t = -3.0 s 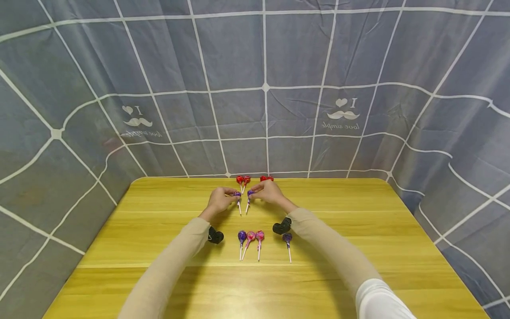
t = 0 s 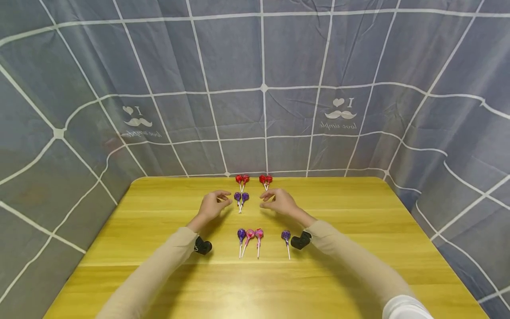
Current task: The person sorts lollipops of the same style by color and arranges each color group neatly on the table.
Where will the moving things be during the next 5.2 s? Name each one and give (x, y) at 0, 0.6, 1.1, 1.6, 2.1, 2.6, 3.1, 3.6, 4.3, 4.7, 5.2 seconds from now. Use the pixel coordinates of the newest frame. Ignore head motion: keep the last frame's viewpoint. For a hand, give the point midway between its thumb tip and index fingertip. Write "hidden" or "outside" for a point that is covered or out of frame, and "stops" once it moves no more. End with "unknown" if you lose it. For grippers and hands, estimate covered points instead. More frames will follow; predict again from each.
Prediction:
purple lollipop: (241, 237) (241, 237) (241, 237) (241, 237) (242, 236) (241, 237) (242, 237) (240, 233) (251, 212) (256, 207) (262, 200)
purple lollipop: (286, 238) (286, 238) (286, 238) (286, 238) (285, 238) (285, 238) (286, 238) (286, 233) (279, 216) (277, 209) (273, 201)
left hand: (228, 198) (236, 214) (239, 223) (240, 230) (241, 234) (241, 235) (240, 236) (238, 228) (249, 209) (253, 202) (260, 197)
right hand: (258, 202) (271, 217) (283, 227) (282, 234) (282, 236) (282, 237) (283, 236) (283, 231) (277, 215) (275, 205) (271, 198)

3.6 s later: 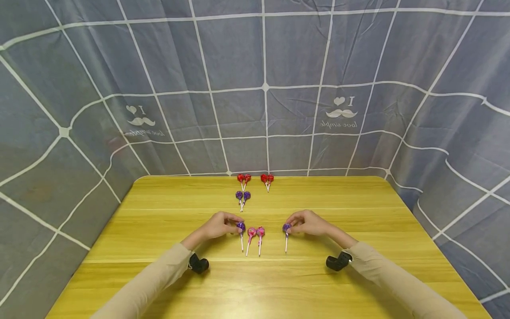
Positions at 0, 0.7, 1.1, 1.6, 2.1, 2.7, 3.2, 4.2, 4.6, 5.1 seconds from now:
purple lollipop: (241, 231) (253, 211) (257, 205) (264, 199) stops
purple lollipop: (287, 231) (280, 215) (278, 207) (274, 200) stops
left hand: (240, 226) (250, 207) (254, 201) (261, 196) (264, 194) (265, 193) (265, 194) (263, 193) (261, 193) (254, 200)
right hand: (285, 229) (278, 213) (276, 204) (272, 197) (270, 194) (271, 194) (270, 194) (271, 193) (273, 193) (275, 199)

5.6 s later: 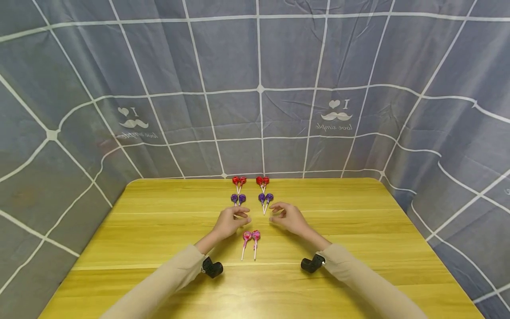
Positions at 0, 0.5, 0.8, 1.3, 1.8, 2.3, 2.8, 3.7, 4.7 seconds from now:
pink lollipop: (246, 239) (246, 239) (246, 239) (247, 239) (246, 239) (245, 239) (243, 238) (232, 221) (235, 221)
pink lollipop: (256, 239) (256, 239) (256, 239) (256, 239) (256, 239) (256, 239) (256, 237) (244, 221) (242, 222)
left hand: (247, 215) (243, 226) (244, 232) (246, 235) (246, 236) (244, 237) (242, 237) (230, 219) (232, 220)
right hand: (267, 214) (263, 224) (261, 230) (255, 236) (251, 237) (252, 238) (252, 236) (242, 218) (239, 219)

